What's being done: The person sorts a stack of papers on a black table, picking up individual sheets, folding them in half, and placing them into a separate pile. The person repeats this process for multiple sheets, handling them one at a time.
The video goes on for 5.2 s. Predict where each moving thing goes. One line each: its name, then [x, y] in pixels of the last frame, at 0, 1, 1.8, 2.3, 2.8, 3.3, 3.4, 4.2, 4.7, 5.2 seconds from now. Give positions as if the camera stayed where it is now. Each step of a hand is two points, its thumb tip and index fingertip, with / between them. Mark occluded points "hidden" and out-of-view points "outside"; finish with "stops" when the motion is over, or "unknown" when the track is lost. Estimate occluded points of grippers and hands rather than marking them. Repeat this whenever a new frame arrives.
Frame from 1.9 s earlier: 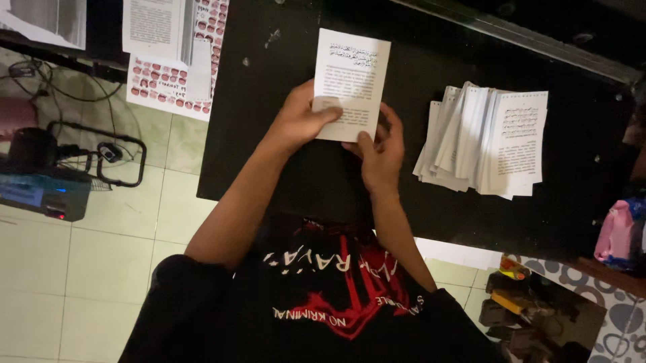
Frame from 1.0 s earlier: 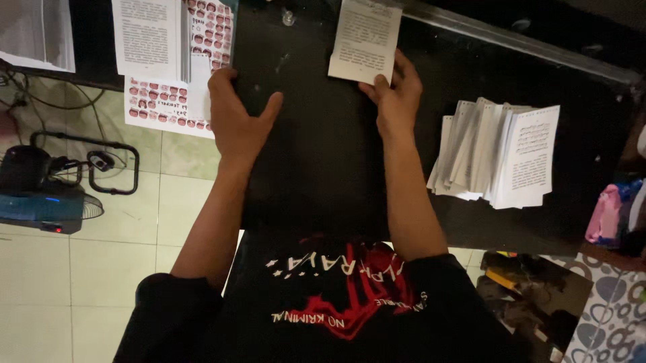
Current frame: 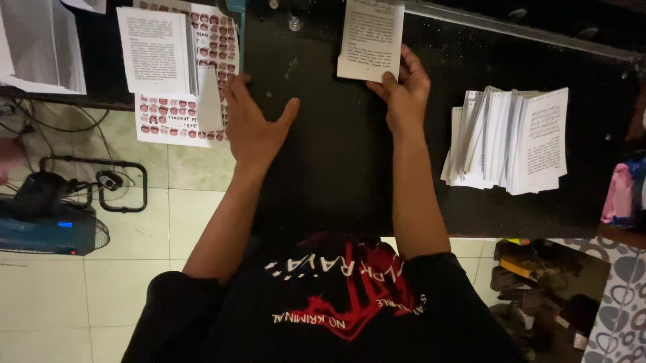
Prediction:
small bundle of printed pages: [370, 36] [462, 140] [549, 139] stops
small bundle of printed pages: [154, 51] [154, 51] [154, 51] [154, 51] [158, 51] [150, 49] [141, 48] [401, 136] [392, 127] [395, 115]
left hand: [295, 100]/[253, 80] [483, 177]/[494, 166] [332, 159]/[330, 155] [147, 89]/[134, 76] [134, 63]/[137, 52] [117, 60]/[117, 54] [111, 67]/[105, 60] [397, 139]/[399, 123] [379, 136]/[380, 127] [380, 129]/[379, 118]
right hand: [385, 73]/[400, 49] [486, 194]/[493, 169] [511, 203]/[526, 189] [172, 89]/[188, 65] [161, 81]/[170, 68] [160, 73]/[187, 46] [157, 67]/[189, 27] [399, 147]/[417, 122] [391, 143]/[396, 129] [400, 142]/[410, 123]

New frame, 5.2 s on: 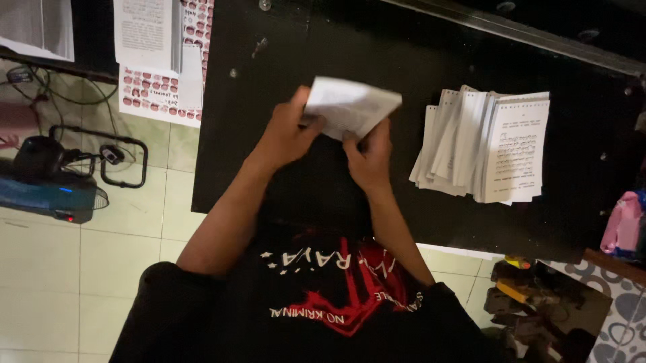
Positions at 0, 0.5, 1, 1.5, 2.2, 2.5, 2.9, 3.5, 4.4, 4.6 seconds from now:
small bundle of printed pages: [349, 107] [354, 67] [346, 27] [349, 32] [350, 32] [350, 31] [362, 65] [444, 147] [518, 148] [518, 148]
left hand: [324, 118]/[322, 106] [297, 77]/[278, 62] [238, 71]/[196, 44] [245, 73]/[196, 40] [249, 76]/[191, 39] [243, 73]/[194, 40] [256, 96]/[225, 75] [460, 188]/[468, 173] [357, 164]/[354, 151] [298, 141]/[295, 133]
right hand: [355, 136]/[365, 116] [362, 104]/[385, 80] [351, 54]/[371, 30] [352, 56]/[370, 27] [353, 54]/[369, 25] [354, 54]/[369, 26] [371, 105]/[393, 75] [468, 202]/[476, 176] [481, 216]/[495, 198] [400, 207]/[401, 195]

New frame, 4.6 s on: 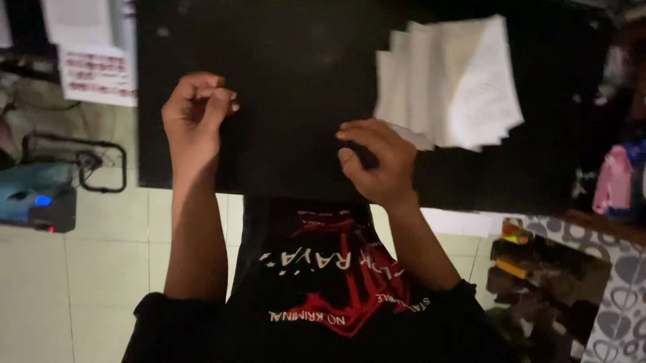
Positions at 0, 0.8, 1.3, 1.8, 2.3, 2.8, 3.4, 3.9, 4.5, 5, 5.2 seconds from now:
small bundle of printed pages: [81, 16] [81, 16] [74, 6] [67, 7] outside [272, 55] [273, 68] [288, 27] outside outside outside
left hand: [221, 88]/[219, 82] [57, 18]/[56, 11] [41, 19]/[47, 9] [33, 20]/[32, 9] outside [216, 40]/[212, 6] [229, 57]/[235, 54] [250, 39]/[252, 22] [153, 19]/outside [157, 8]/outside [159, 11]/outside
right hand: [340, 150]/[338, 136] [42, 25]/[71, 21] [61, 25]/[68, 30] [55, 25]/[82, 15] outside [267, 61]/[280, 41] [287, 84]/[288, 73] [297, 76]/[320, 41] [283, 19]/outside [290, 9]/outside [287, 8]/outside

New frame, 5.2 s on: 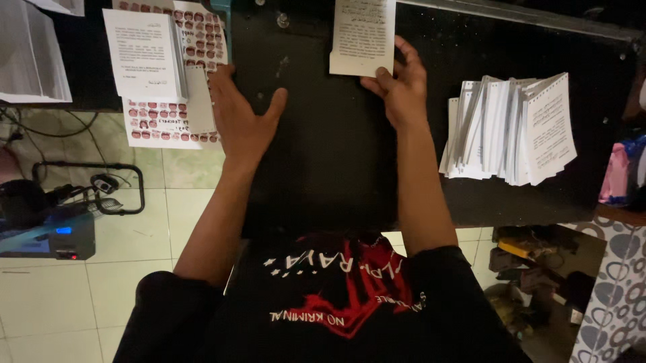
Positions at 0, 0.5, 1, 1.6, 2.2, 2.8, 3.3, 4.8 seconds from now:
small bundle of printed pages: [362, 31] [362, 32] [362, 37] outside [556, 127] stops
small bundle of printed pages: [140, 53] [140, 53] [140, 53] [140, 53] [140, 53] [140, 53] [145, 55] [207, 84]
left hand: [280, 91]/[236, 69] [279, 92]/[235, 69] [279, 88]/[229, 72] [276, 92]/[245, 93] [278, 95]/[256, 101] [144, 91]/[144, 84] [122, 60]/[121, 49] [181, 99]/[179, 60]
right hand: [378, 71]/[394, 40] [378, 72]/[394, 42] [384, 88]/[401, 56] outside [554, 202]/[556, 197] [173, 99]/[169, 84] [139, 82]/[153, 66] [230, 107]/[226, 124]

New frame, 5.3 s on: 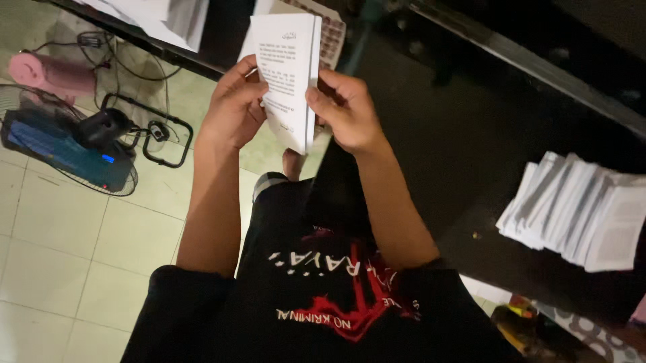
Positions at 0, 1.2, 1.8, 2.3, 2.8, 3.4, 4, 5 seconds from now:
small bundle of printed pages: [285, 81] [228, 97] [410, 115] [442, 156] [445, 139] [465, 115] [474, 79] [474, 77]
left hand: [270, 88]/[273, 61] [211, 111]/[209, 96] [390, 121]/[394, 108] [453, 162]/[455, 158] [449, 158]/[449, 152] [425, 127]/[419, 114] [396, 121]/[365, 86] [394, 121]/[364, 84]
right hand: [305, 95]/[295, 76] [292, 46]/[299, 45] [412, 138]/[431, 114] [462, 170]/[466, 163] [463, 171]/[471, 159] [480, 160]/[503, 141] [485, 114]/[508, 94] [485, 114]/[509, 94]

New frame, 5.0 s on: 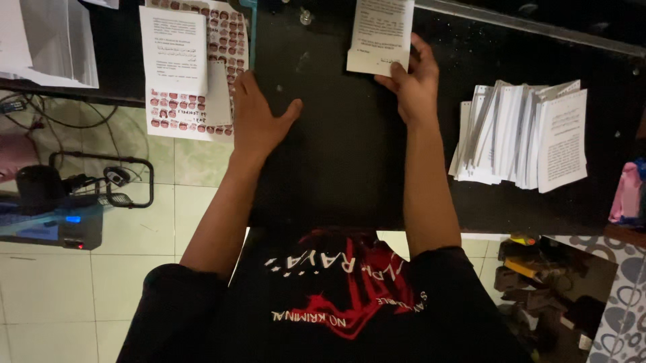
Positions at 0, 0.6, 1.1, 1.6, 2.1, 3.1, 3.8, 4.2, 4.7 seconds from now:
small bundle of printed pages: [381, 30] [382, 47] [477, 113] [561, 133] stops
small bundle of printed pages: [174, 50] [174, 50] [174, 50] [174, 50] [174, 50] [170, 46] [144, 18] [317, 82] [375, 117]
left hand: [298, 101]/[255, 71] [304, 103]/[259, 78] [306, 105]/[266, 92] [296, 110]/[260, 115] [288, 116]/[258, 103] [150, 73]/[145, 63] [110, 41]/[91, 9] [275, 81]/[278, 68] [350, 122]/[352, 114]
right hand: [393, 65]/[411, 38] [403, 91]/[421, 57] [556, 176]/[554, 150] [571, 201]/[575, 191] [456, 196]/[451, 191] [178, 61]/[183, 59] [165, 51]/[161, 34] [319, 102]/[328, 84] [382, 136]/[393, 120]

